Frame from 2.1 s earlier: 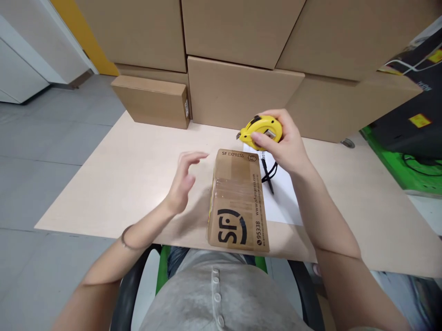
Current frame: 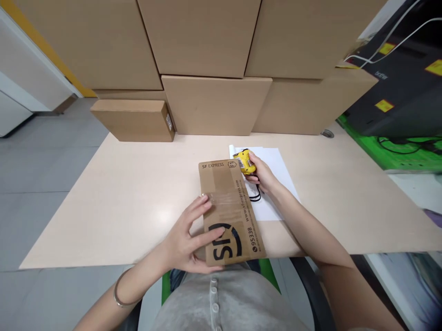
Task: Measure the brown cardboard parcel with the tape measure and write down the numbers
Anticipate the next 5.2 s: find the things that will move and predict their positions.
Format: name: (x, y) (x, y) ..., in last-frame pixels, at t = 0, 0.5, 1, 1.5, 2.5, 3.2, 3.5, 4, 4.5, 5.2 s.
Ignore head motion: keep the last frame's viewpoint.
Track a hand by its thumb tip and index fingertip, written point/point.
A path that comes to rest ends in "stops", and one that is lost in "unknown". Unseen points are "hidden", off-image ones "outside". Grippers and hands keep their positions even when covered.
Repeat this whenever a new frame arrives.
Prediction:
brown SF cardboard parcel with yellow tape: (229, 210) (220, 199) (214, 199) (214, 200) (212, 204) stops
yellow tape measure: (246, 163) (271, 182) (235, 198) (228, 201) stops
black pen: (258, 189) (258, 189) (258, 189) (258, 189) (242, 174) (242, 166) (242, 162) (284, 169) (283, 172) (285, 174)
left hand: (217, 275)/(225, 233) (164, 181)/(185, 172) (181, 185)/(187, 175) (181, 186)/(186, 175) (181, 187)/(182, 176) stops
right hand: (246, 149)/(244, 162) (265, 174)/(267, 181) (229, 189)/(236, 186) (259, 172)/(270, 184) (261, 188)/(254, 179) (256, 180)/(255, 171) (260, 171)/(258, 173) (256, 181)/(267, 187) (255, 182)/(267, 190) (258, 183)/(270, 189)

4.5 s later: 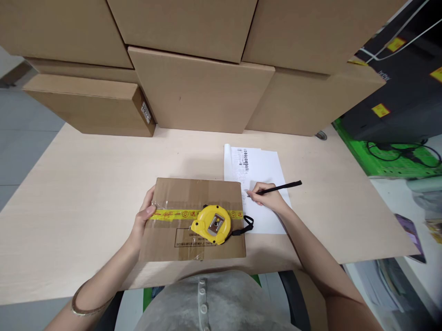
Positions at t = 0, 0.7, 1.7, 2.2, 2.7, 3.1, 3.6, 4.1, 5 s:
yellow tape measure: (213, 224) (213, 224) (213, 224) (213, 224) (213, 224) (213, 224) (213, 220) (154, 216) (264, 208)
black pen: (278, 188) (278, 188) (276, 188) (277, 189) (279, 188) (253, 179) (244, 189) stops
left hand: (156, 202)/(162, 183) (157, 202)/(162, 183) (157, 203)/(162, 183) (158, 202)/(162, 183) (158, 202)/(163, 183) (159, 205)/(164, 186) (157, 203)/(174, 191) (133, 195)/(167, 184) (155, 210)/(170, 193)
right hand: (245, 191)/(257, 198) (247, 191)/(259, 197) (246, 189)/(255, 196) (246, 189)/(257, 196) (248, 189)/(259, 195) (249, 189)/(259, 200) (209, 228)/(213, 200) (150, 228)/(136, 207) (255, 219)/(255, 198)

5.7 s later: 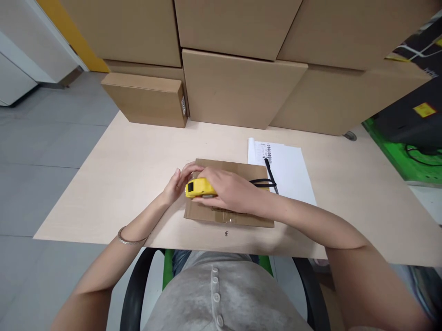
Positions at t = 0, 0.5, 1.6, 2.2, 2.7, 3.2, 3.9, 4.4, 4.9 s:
brown SF cardboard parcel with yellow tape: (231, 193) (229, 193) (234, 188) (239, 184) (237, 184) (231, 180) (236, 196) (233, 196) (242, 196)
yellow tape measure: (201, 188) (288, 176) (201, 173) (314, 178) (318, 174) (216, 197) (273, 153) (226, 153) (281, 158)
left hand: (178, 167)/(202, 170) (192, 169)/(209, 167) (169, 160)/(206, 162) (191, 174)/(204, 164) (190, 172)/(202, 163) (183, 204)/(193, 174) (199, 228)/(211, 184) (201, 141)/(226, 150) (220, 158)/(231, 152)
right hand: (193, 201)/(194, 186) (286, 165)/(280, 179) (194, 184)/(185, 169) (302, 187)/(298, 169) (301, 187)/(297, 164) (209, 206)/(208, 188) (263, 155)/(267, 148) (217, 165)/(215, 148) (272, 169)/(273, 153)

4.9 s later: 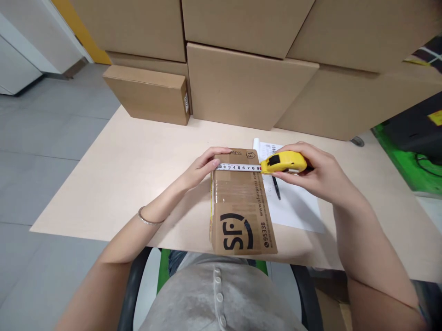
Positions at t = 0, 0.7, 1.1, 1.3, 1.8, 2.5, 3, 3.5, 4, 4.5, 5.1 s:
brown SF cardboard parcel with yellow tape: (241, 200) (241, 200) (243, 200) (243, 202) (237, 200) (233, 196) (235, 194) (232, 192) stops
yellow tape measure: (285, 163) (285, 163) (234, 165) (282, 142) (312, 152) (252, 196) (235, 188) stops
black pen: (276, 186) (276, 186) (276, 186) (276, 186) (276, 186) (276, 186) (276, 186) (278, 172) (301, 168) (310, 183) (307, 178)
left hand: (221, 160)/(232, 154) (220, 159)/(231, 154) (210, 159)/(226, 144) (197, 237)/(212, 192) (174, 195)/(179, 171) (208, 173)/(211, 167) (205, 171)/(207, 167) (205, 170)/(205, 167) stops
right hand: (274, 174)/(276, 157) (271, 174)/(275, 160) (227, 175)/(231, 156) (269, 141)/(274, 136) (302, 141)/(299, 152) (239, 192)/(249, 191) (277, 173)/(289, 186) (270, 177)/(270, 188) (281, 172)/(287, 180) (267, 185)/(279, 187) (268, 184)/(278, 190)

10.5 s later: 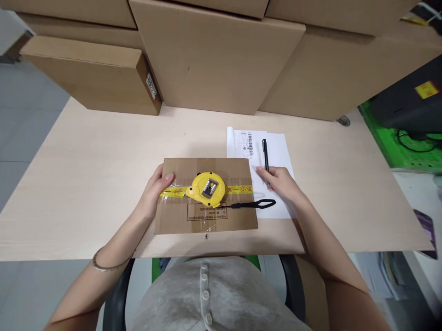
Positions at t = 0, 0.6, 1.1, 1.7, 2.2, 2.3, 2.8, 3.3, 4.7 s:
yellow tape measure: (208, 188) (208, 188) (168, 190) (236, 194) (178, 190) (173, 190) (178, 194) (202, 192) (212, 194)
black pen: (266, 161) (247, 156) stops
left hand: (173, 171)/(177, 166) (156, 174)/(178, 165) (144, 174)/(177, 168) (166, 187)/(178, 172) (166, 186)/(177, 170) (165, 186)/(175, 171) (164, 191)/(178, 176) stops
right hand: (254, 167)/(269, 182) (217, 181)/(225, 160) (164, 205)/(157, 183) (239, 204)/(228, 186) (177, 201)/(156, 179) (171, 201)/(148, 178) (178, 205)/(158, 181) (202, 200)/(186, 184) (203, 207)/(206, 191)

